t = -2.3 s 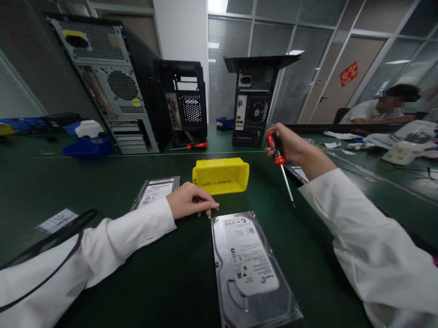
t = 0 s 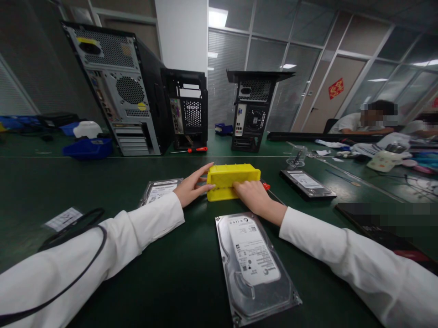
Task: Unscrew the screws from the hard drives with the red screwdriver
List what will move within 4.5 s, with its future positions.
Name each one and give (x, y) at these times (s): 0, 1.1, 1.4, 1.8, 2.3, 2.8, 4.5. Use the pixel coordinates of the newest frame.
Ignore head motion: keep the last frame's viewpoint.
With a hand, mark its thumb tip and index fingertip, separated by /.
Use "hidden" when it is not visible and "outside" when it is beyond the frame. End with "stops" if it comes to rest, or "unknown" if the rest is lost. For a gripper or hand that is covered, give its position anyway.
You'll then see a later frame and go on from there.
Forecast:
left hand: (214, 186)/(214, 164) (214, 186)/(213, 164) (211, 197)/(213, 164) (211, 198)/(213, 163) (210, 199)/(213, 163) (215, 200)/(212, 160) outside/(296, 272)
right hand: (236, 198)/(235, 191) (239, 198)/(239, 192) (240, 198)/(239, 190) (240, 198)/(239, 190) (241, 198)/(241, 191) (256, 201)/(249, 196) outside/(301, 299)

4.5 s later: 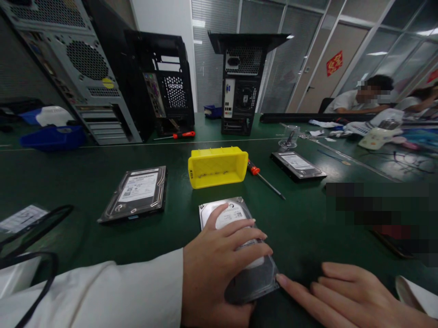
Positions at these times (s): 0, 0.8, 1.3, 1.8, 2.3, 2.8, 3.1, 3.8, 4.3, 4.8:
red and black screwdriver: (255, 170) (255, 170) (255, 170) (250, 164) (311, 138) (306, 179) (315, 187) (311, 194) (298, 191) (291, 188)
silver hard drive: (235, 244) (232, 243) (223, 234) (215, 234) (215, 229) stops
left hand: (260, 320)/(278, 259) (258, 316)/(275, 258) (237, 296)/(263, 253) (246, 288)/(256, 256) (249, 278)/(255, 256) (253, 280)/(263, 270) (257, 281)/(263, 272) (252, 276)/(255, 265) stops
right hand: (330, 316)/(282, 285) (326, 312)/(280, 277) (271, 189)/(268, 185) (249, 168)/(252, 164) (302, 126)/(295, 145) (317, 154)/(295, 165) (334, 170)/(298, 175) (328, 191)/(291, 184) (297, 197)/(276, 180) unknown

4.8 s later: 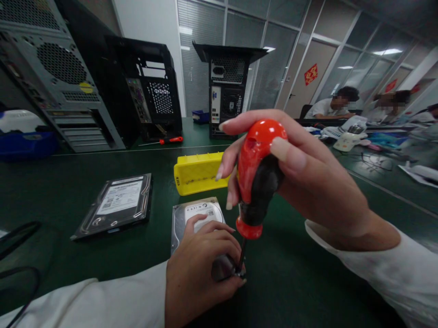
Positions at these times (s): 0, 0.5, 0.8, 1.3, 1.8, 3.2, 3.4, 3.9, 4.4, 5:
red and black screwdriver: (255, 196) (267, 195) (264, 194) (263, 199) (261, 199) (266, 199) (268, 197) (267, 196) (265, 196) (273, 196)
right hand: (271, 143)/(228, 131) (274, 159)/(267, 130) (302, 126)/(285, 156) unknown

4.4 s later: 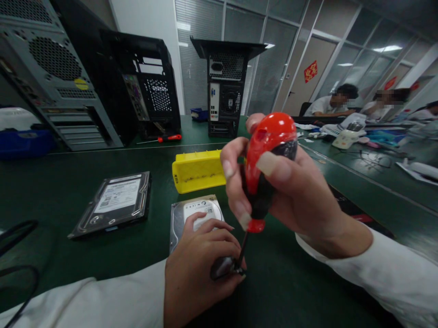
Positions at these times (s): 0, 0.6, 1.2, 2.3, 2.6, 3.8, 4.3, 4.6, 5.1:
left hand: (240, 272)/(245, 270) (237, 278)/(243, 269) (235, 275)/(239, 260) (235, 275)/(238, 265) stops

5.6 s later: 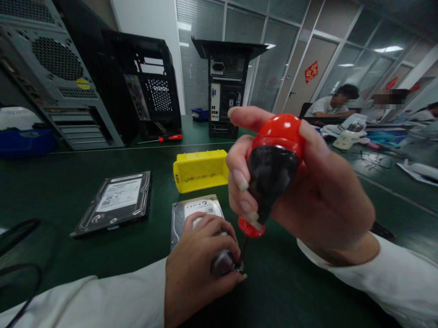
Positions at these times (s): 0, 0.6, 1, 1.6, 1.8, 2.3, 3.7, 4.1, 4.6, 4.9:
red and black screwdriver: (264, 194) hidden (264, 195) (263, 195) (273, 193) (273, 193) (275, 187) (279, 186) (286, 190) hidden

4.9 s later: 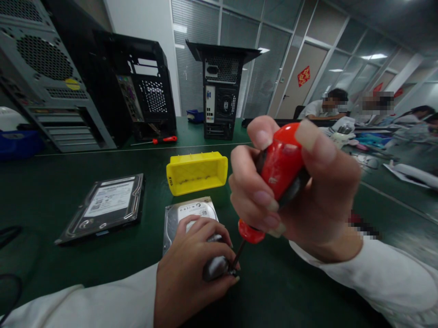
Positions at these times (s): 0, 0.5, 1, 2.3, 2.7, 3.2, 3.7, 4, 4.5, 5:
red and black screwdriver: (270, 192) (267, 194) (272, 193) (266, 196) (261, 197) (265, 191) (269, 197) hidden (271, 193) (265, 195)

